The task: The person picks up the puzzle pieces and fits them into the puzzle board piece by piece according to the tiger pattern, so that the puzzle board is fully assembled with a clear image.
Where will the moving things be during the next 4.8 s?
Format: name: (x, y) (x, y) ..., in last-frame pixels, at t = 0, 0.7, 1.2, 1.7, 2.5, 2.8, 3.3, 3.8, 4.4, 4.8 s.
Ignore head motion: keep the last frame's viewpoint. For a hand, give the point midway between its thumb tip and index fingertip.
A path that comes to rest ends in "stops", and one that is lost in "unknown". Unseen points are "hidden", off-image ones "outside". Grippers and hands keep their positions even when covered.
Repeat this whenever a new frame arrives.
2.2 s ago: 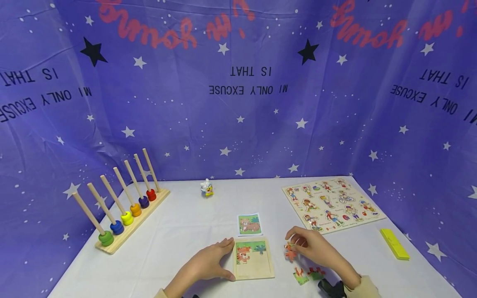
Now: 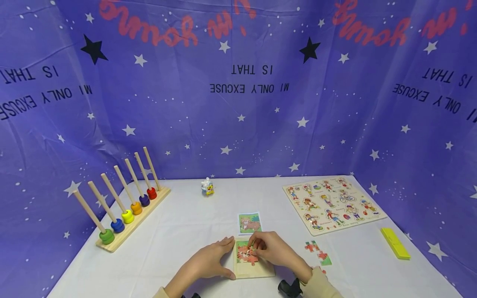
right hand: (250, 252) (251, 253) (251, 257) (251, 257) (284, 249) (293, 248) (308, 246) stops

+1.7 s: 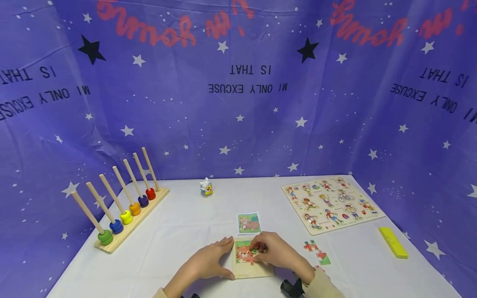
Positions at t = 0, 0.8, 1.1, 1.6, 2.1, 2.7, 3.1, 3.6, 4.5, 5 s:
orange and teal puzzle piece: (311, 246) (311, 246) (311, 246) (311, 246) (310, 245) (311, 245) (310, 245) (302, 243) (275, 248) (265, 252)
right hand: (250, 257) (283, 249) (292, 248) (307, 246) (309, 246) (310, 247) (309, 246) (301, 241) (275, 246) (264, 251)

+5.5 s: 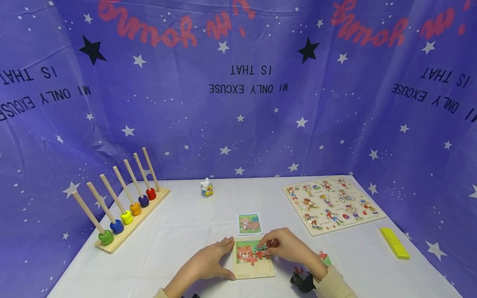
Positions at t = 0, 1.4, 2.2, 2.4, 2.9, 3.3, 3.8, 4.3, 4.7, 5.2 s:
right hand: (261, 252) (259, 253) (258, 256) (259, 256) (268, 255) (283, 266) (294, 280) stops

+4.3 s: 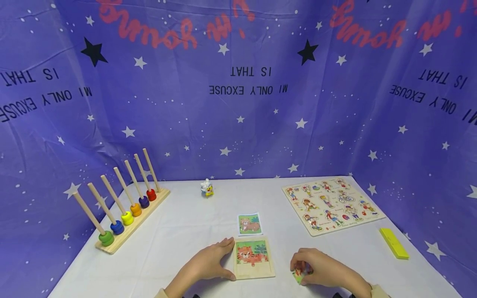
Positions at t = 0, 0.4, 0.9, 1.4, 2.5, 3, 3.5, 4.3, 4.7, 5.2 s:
green corner puzzle piece with tiger paw: (299, 276) (298, 275) (297, 275) (294, 273) (266, 267) (252, 267) (244, 267) stops
right hand: (295, 280) (295, 280) (294, 279) (292, 278) (262, 269) (248, 270) (240, 269) stops

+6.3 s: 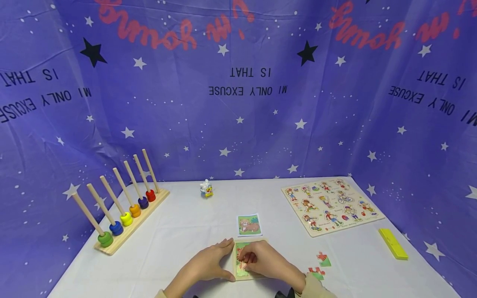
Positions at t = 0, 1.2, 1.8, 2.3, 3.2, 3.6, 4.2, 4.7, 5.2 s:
right hand: (241, 266) (242, 263) (242, 266) (241, 265) (241, 266) (243, 267) (265, 259) (291, 264) (308, 276)

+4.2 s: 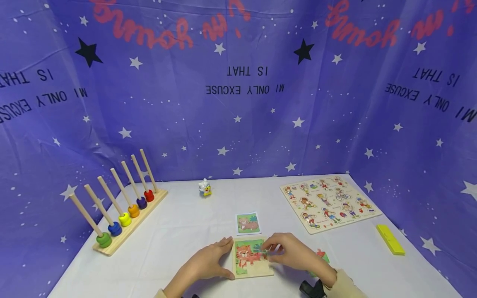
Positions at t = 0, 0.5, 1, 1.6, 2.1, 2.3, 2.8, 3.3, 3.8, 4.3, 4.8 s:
green edge puzzle piece with orange tabs: (317, 270) (317, 270) (317, 270) (314, 270) (314, 271) (314, 271) (304, 264) (286, 260) (268, 264) (255, 266) (251, 266)
right hand: (264, 257) (290, 262) (307, 273) (311, 274) (311, 274) (311, 273) (298, 262) (282, 260) (263, 262) (251, 264) (248, 265)

